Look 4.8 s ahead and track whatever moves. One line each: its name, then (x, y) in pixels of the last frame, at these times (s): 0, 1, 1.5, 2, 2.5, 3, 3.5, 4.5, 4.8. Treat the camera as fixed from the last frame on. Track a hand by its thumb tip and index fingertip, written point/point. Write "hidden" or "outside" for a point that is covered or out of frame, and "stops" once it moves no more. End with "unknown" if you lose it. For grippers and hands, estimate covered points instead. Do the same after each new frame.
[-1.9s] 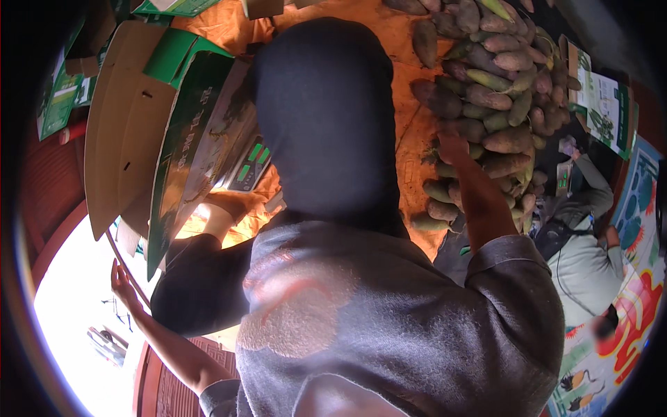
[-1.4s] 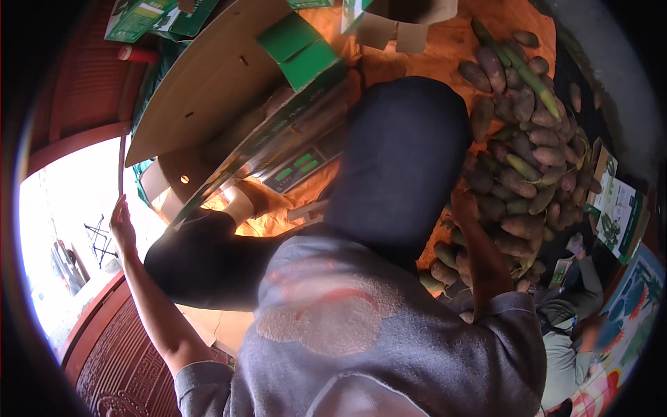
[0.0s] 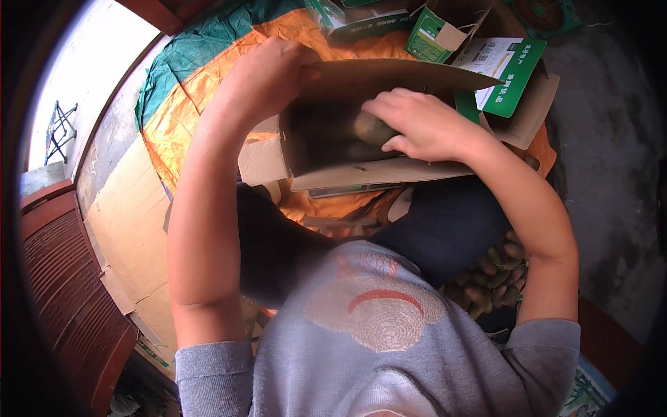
stubby green radish: (375, 127) hidden hidden hidden (389, 147) stops
thick green radish: hidden (439, 247) (438, 246) (466, 238) (495, 228) (566, 139) (380, 114) hidden hidden
left hand: (309, 69)/(312, 63) (212, 29)/(217, 19) (165, 66)/(169, 57) (161, 76)/(164, 62) (237, 21)/(253, 5) (327, 56)/(319, 47) (312, 66)/(316, 59) (185, 45)/(190, 28) (159, 89)/(163, 72)
right hand: (391, 141)/(374, 112) (476, 273)/(478, 269) (442, 268)/(446, 262) (430, 243)/(432, 234) (485, 228)/(496, 226) (587, 164)/(601, 140) (403, 125)/(392, 102) (437, 278)/(438, 275) (470, 290)/(477, 281)

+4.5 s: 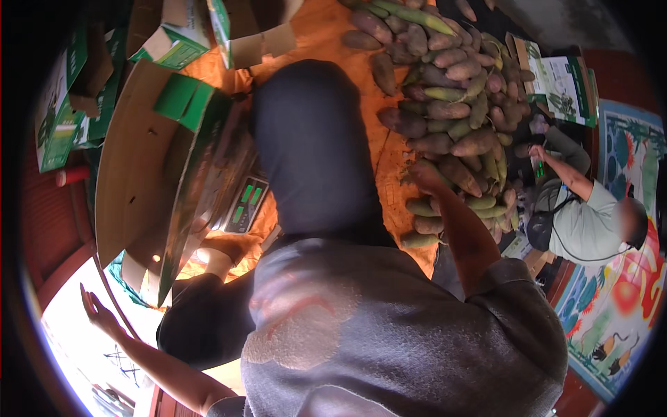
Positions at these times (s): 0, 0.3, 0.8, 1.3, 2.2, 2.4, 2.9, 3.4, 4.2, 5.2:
plump dark purple radish: (402, 122) (402, 122) (402, 122) (402, 122) hidden hidden (389, 122) (376, 122) stops
brownish purple radish: (430, 144) (430, 144) (430, 144) (430, 144) (430, 144) (430, 144) (430, 144) (430, 144) (430, 144) (412, 163)
left hand: (89, 291)/(82, 282) (110, 308)/(103, 299) (117, 309)/(115, 302) (113, 306)/(109, 296) (100, 295)/(94, 285) (93, 305)/(83, 289) (349, 348)/outside (488, 296)/(478, 235) (495, 242)/(444, 233) (301, 279)/(294, 262)
right hand: (410, 177)/(408, 172) (455, 154)/(454, 140) (460, 148)/(458, 143) (438, 137)/(444, 121) (392, 124)/(404, 121) (384, 139)/(401, 138) (374, 131)/(394, 125) (368, 141)/(385, 128) (444, 145)/(459, 144) (408, 173)/(422, 159)

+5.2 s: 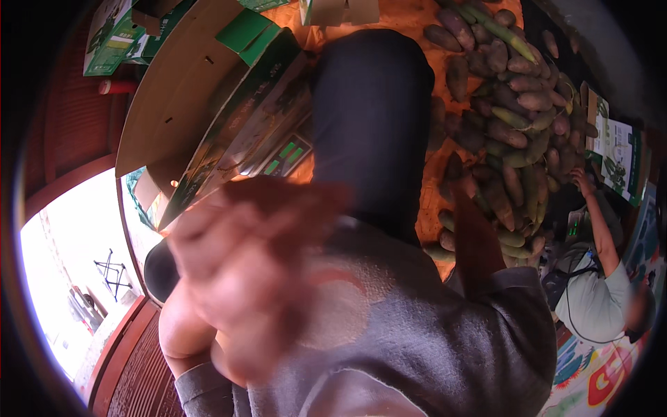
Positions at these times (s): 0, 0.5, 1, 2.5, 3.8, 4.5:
brownish purple radish: (452, 172) (431, 166) (442, 161) (212, 137) stops
left hand: (310, 255)/(308, 232) (167, 225)/(146, 227) (133, 207)/(117, 199) (121, 167)/(122, 164) (98, 189)/(103, 175) (103, 182)/(99, 169)
right hand: (446, 180)/(464, 171) (415, 172)/(439, 171) (434, 172)/(463, 175) (173, 114)/(173, 92) (444, 106)/(444, 99) (202, 131)/(178, 136)

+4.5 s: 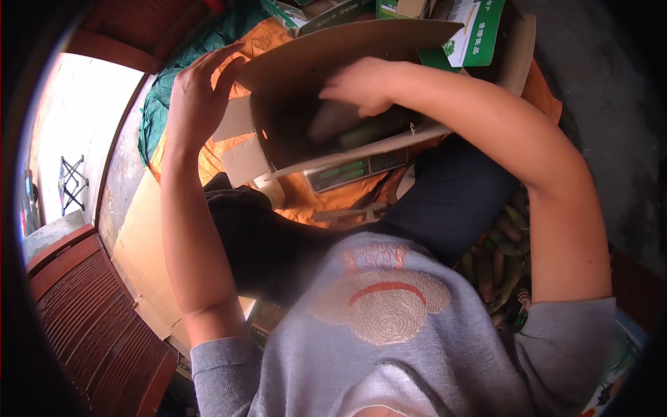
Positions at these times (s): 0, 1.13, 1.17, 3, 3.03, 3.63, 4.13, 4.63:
slender dark purple radish: hidden (527, 196) (512, 207) hidden hidden hidden hidden hidden
left hand: (241, 60)/(244, 43) (234, 61)/(239, 51) (249, 60)/(254, 50) outside outside outside/(289, 398) (256, 64)/(265, 19) (263, 49)/(273, 14)
right hand: (365, 111)/(330, 94) (521, 202)/(525, 201) (507, 211)/(509, 215) (481, 208)/(486, 204) (482, 207)/(486, 204) (532, 191)/(527, 188) (542, 129)/(548, 108) (440, 137)/(434, 108)

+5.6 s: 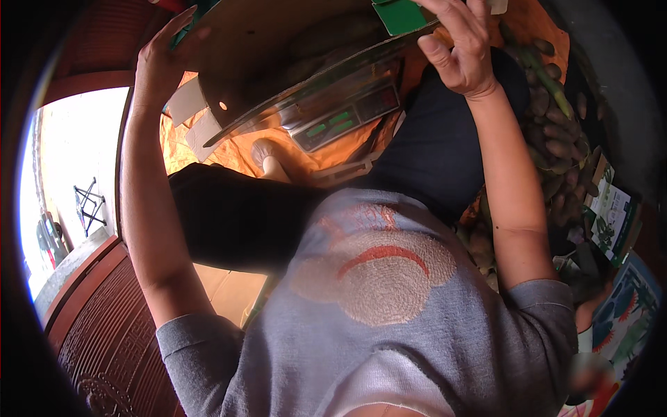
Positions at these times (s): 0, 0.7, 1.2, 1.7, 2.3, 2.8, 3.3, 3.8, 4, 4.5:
tapered green radish with root tail: hidden hidden hidden (566, 185) (566, 185) (566, 185) (559, 190) (569, 158) (638, 120) (306, 28)
left hand: (200, 33)/(195, 7) (199, 30)/(191, 7) (175, 39)/(175, 19) (121, 73)/(122, 61) (118, 140)/(121, 132) (113, 141)/(115, 135) (116, 136)/(119, 127) (124, 51)/(129, 38) (141, 31)/(145, 19) (176, 42)/(180, 30)
right hand: (413, 43)/outside (432, 34)/outside (610, 96)/(611, 76) (487, 165)/(498, 167) (464, 168)/(485, 173) (536, 181)/(542, 198) (546, 187)/(545, 195) (562, 174)/(558, 163) (621, 159)/(613, 122) (361, 28)/outside

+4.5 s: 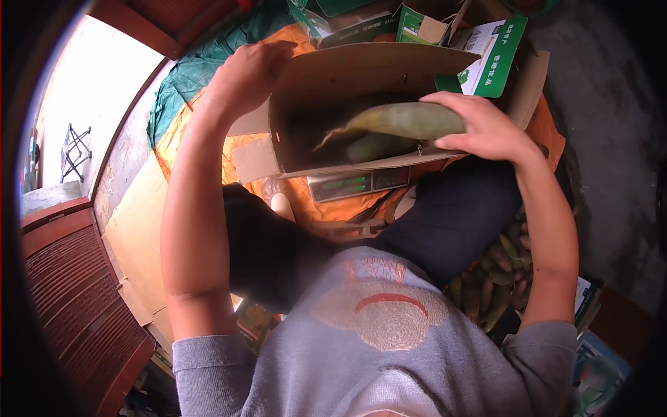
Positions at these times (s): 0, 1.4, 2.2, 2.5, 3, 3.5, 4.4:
long green cardboard box: (360, 113) (360, 113) (360, 113) (365, 112) (339, 95) (168, 140) hidden
tapered green radish with root tail: (406, 120) hidden (368, 118) (368, 118) (368, 118) hidden hidden
left hand: (284, 55)/(287, 44) (233, 40)/(236, 35) (297, 48)/(301, 16) (316, 61)/(307, 60) (260, 43)/(256, 40) (99, 174)/(98, 178) (130, 329)/(120, 311)
right hand: (445, 140)/(429, 100) (548, 154)/(545, 146) (504, 162)/(516, 133) (458, 159)/(455, 153) (425, 108)/(422, 109) (183, 160)/(184, 162) (225, 208)/(208, 199)

